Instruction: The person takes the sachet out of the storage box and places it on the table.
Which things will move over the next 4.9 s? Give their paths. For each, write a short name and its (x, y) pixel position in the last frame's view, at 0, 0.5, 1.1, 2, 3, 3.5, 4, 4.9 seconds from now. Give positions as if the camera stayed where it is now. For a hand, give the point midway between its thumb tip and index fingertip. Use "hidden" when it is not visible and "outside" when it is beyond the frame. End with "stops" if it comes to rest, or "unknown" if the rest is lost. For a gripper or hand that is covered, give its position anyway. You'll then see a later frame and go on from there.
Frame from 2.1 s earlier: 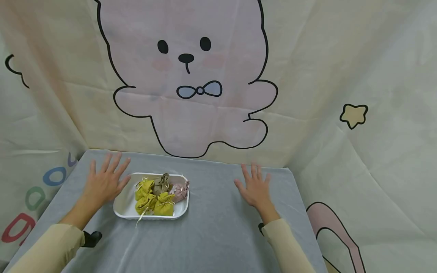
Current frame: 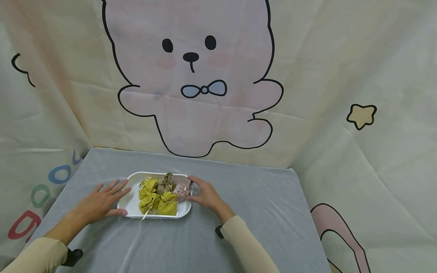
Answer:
pink drawstring sachet: (182, 192) (181, 191) (182, 191) (181, 191) (180, 190) (182, 187) (193, 181) (213, 186)
right hand: (189, 189) (188, 189) (190, 188) (187, 187) (185, 183) (188, 178) (202, 170) (223, 176)

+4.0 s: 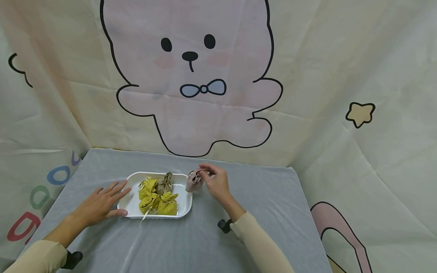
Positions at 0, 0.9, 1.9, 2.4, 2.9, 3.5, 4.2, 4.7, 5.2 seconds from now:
pink drawstring sachet: (194, 181) (214, 186) (219, 190) (226, 196) stops
right hand: (202, 170) (223, 176) (228, 180) (222, 179) (203, 178) (177, 189) (168, 198) stops

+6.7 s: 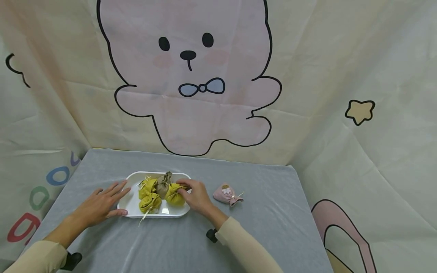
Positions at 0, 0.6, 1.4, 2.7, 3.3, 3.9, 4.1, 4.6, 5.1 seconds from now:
yellow drawstring sachet: (175, 195) (186, 179) (203, 175) (208, 182) stops
right hand: (178, 188) (191, 171) (209, 166) (214, 175) (208, 169) (191, 164) (185, 165) (174, 172) (169, 173)

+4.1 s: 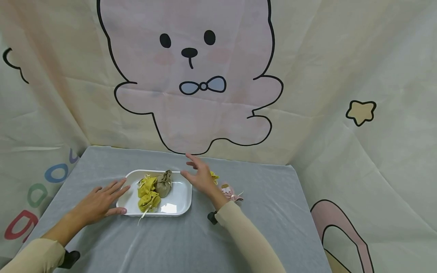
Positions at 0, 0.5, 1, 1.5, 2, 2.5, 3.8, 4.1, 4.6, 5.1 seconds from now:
gray-brown drawstring sachet: (164, 185) (164, 185) (164, 185) (163, 186) (163, 185) (163, 185) (166, 186) (167, 185) (172, 185) (186, 185)
right hand: (185, 164) (173, 171) (169, 172) (166, 175) (165, 176) (166, 177) (170, 175) (171, 175) (176, 175) (192, 175)

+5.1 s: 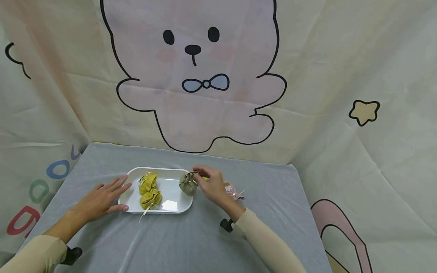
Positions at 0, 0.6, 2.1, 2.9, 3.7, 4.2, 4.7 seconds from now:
gray-brown drawstring sachet: (188, 184) (204, 188) (207, 196) stops
right hand: (194, 173) (211, 179) (209, 184) (167, 191) (150, 200) stops

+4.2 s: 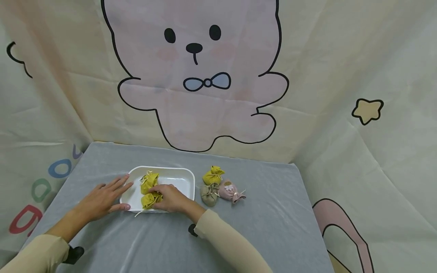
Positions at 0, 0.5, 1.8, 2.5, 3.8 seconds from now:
yellow sachet with white flower: (151, 200) (151, 199) (161, 196) (171, 191) (212, 195)
right hand: (150, 201) (151, 199) (160, 190) (170, 184) (218, 185)

